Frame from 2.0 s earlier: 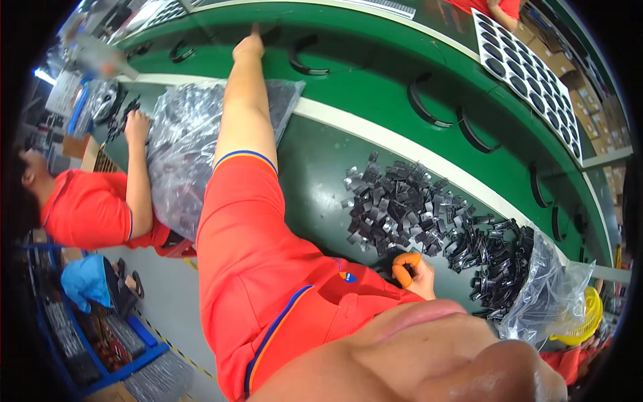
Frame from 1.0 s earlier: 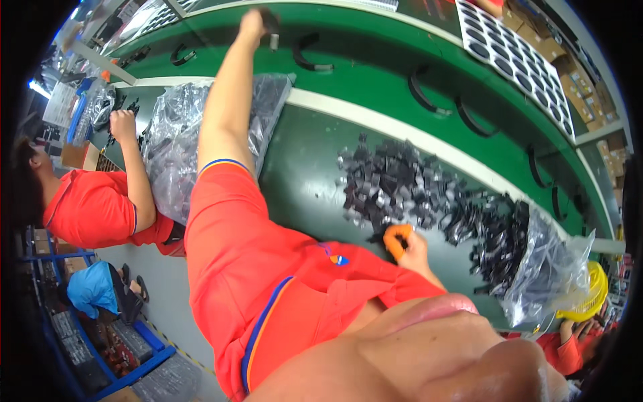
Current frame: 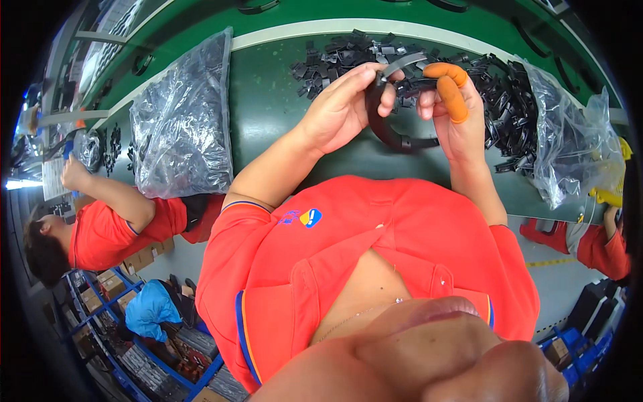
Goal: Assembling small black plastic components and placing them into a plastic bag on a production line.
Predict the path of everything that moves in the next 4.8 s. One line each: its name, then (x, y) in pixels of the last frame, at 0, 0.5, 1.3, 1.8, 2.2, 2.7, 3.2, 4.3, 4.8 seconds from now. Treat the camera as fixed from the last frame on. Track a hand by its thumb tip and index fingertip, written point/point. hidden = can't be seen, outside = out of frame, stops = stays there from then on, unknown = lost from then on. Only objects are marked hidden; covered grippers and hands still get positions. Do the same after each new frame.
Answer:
black curved headband with metal sliders: (377, 121) (370, 120) (364, 129) (370, 120) (390, 99) (384, 118) (387, 119) (386, 58) (389, 77)
long black plastic slider cover: (413, 87) (397, 85) (398, 89) (399, 87) (410, 91) (405, 108) (410, 110) (385, 29) (414, 52)
left hand: (369, 70)/(397, 73) (369, 72)/(397, 75) (361, 73)/(386, 82) (366, 78)/(382, 81) (388, 90)/(394, 96) (399, 128)/(402, 102) (400, 136)/(411, 122) (388, 67)/(393, 45) (401, 90)/(404, 59)
right hand: (444, 79)/(427, 70) (411, 80)/(408, 63) (427, 87)/(420, 76) (435, 83)/(416, 75) (447, 84)/(412, 76) (419, 96)/(415, 85) (424, 88)/(415, 84) (444, 69)/(440, 55) (419, 64)/(418, 45)

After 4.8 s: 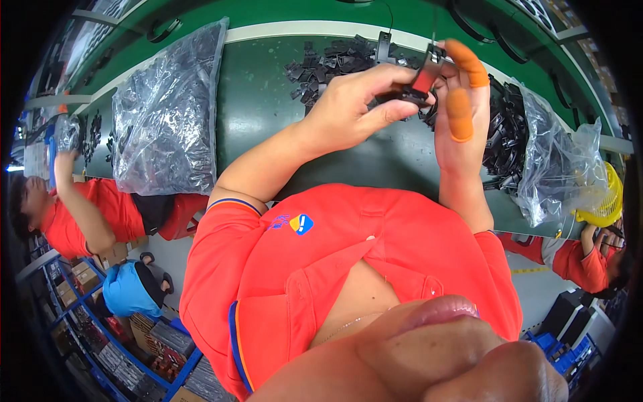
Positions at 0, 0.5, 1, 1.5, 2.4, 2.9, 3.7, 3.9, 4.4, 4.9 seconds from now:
black curved headband with metal sliders: (400, 94) (403, 105) (354, 73) (367, 64) (382, 88) (439, 105) (424, 51) hidden hidden hidden
long black plastic slider cover: (429, 72) (435, 91) (405, 82) (421, 87) (429, 121) (495, 120) hidden hidden hidden hidden
left hand: (409, 108)/(415, 76) (411, 120)/(421, 99) (386, 113)/(399, 87) (403, 109)/(415, 98) (440, 160)/(441, 133) (448, 158)/(466, 132) (410, 67)/(429, 48) outside unknown
right hand: (434, 87)/(435, 67) (420, 103)/(412, 76) (403, 109)/(404, 91) (396, 130)/(400, 87) (408, 147)/(421, 126) (467, 143)/(466, 90) (459, 83)/(453, 58) (431, 95)/(431, 79) (406, 117)/(413, 97) (445, 105)/(451, 86)

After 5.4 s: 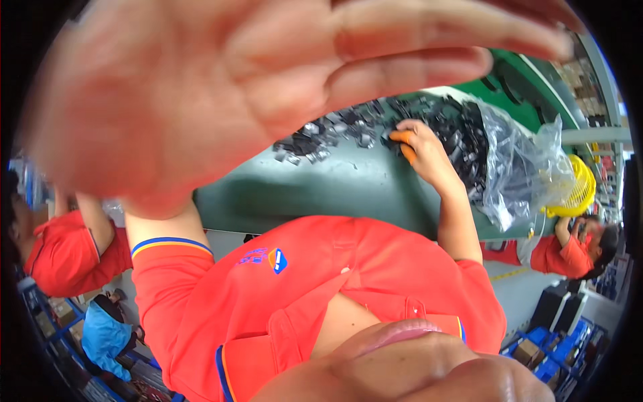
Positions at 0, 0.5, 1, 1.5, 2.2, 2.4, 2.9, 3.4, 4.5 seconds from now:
long black plastic slider cover: (390, 141) (389, 142) (347, 168) (334, 168) (326, 171) (326, 173) (326, 179) (324, 178) (338, 171)
right hand: (407, 147)/(399, 136) (391, 145)/(393, 135) (343, 168)/(338, 158) (340, 162)/(334, 155) (336, 166)/(331, 163) (336, 168)/(328, 165) (337, 171)/(327, 170) (336, 172)/(326, 169) (348, 162)/(340, 160)

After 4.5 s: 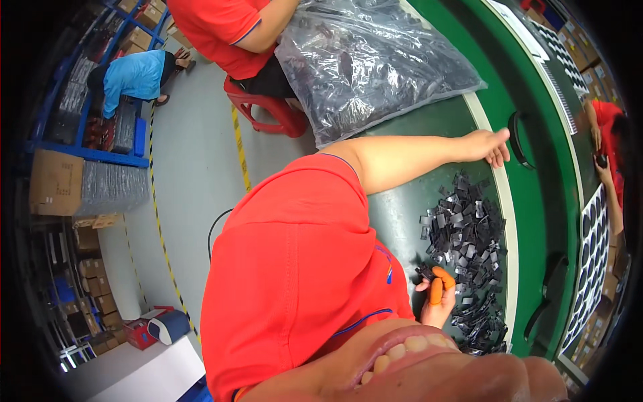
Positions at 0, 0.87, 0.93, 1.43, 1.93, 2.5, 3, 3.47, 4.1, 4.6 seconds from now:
long black plastic slider cover: (425, 272) (426, 259) (426, 258) (432, 260) (424, 260) hidden hidden hidden hidden hidden
large clear plastic bag of black parts: (367, 65) (367, 65) (367, 65) (367, 65) (377, 59) (359, 58) (367, 40) (379, 6) (366, 43) (380, 55)
left hand: (505, 140)/(504, 161) (503, 154)/(503, 165) (503, 156)/(503, 164) (488, 168)/(488, 171) (300, 42)/(292, 34) (315, 105)/(292, 79) (324, 69)/(330, 50) outside (366, 136)/(375, 117) (439, 164)/(451, 143)
right hand: (437, 279)/(436, 271) (433, 270)/(436, 260) (434, 268)/(437, 258) (438, 266)/(441, 255) (431, 266)/(435, 255) (472, 208)/(478, 191) (486, 69)/(482, 70) outside outside (517, 50)/(518, 52)

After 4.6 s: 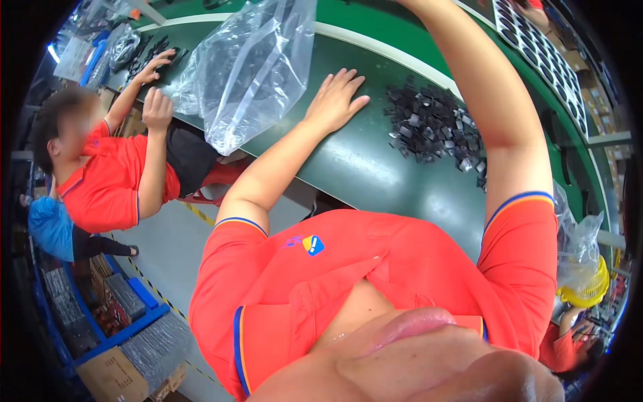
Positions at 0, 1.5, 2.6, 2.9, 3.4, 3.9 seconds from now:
long black plastic slider cover: hidden (460, 184) (450, 198) (447, 193) stops
large clear plastic bag of black parts: (251, 70) (264, 81) stops
left hand: (360, 98)/(354, 77) (456, 102)/(457, 107) (411, 31)/(428, 41) (410, 35)/(423, 43) stops
right hand: outside (464, 175)/(463, 173) (454, 182)/(453, 186) (452, 187)/(453, 183) stops

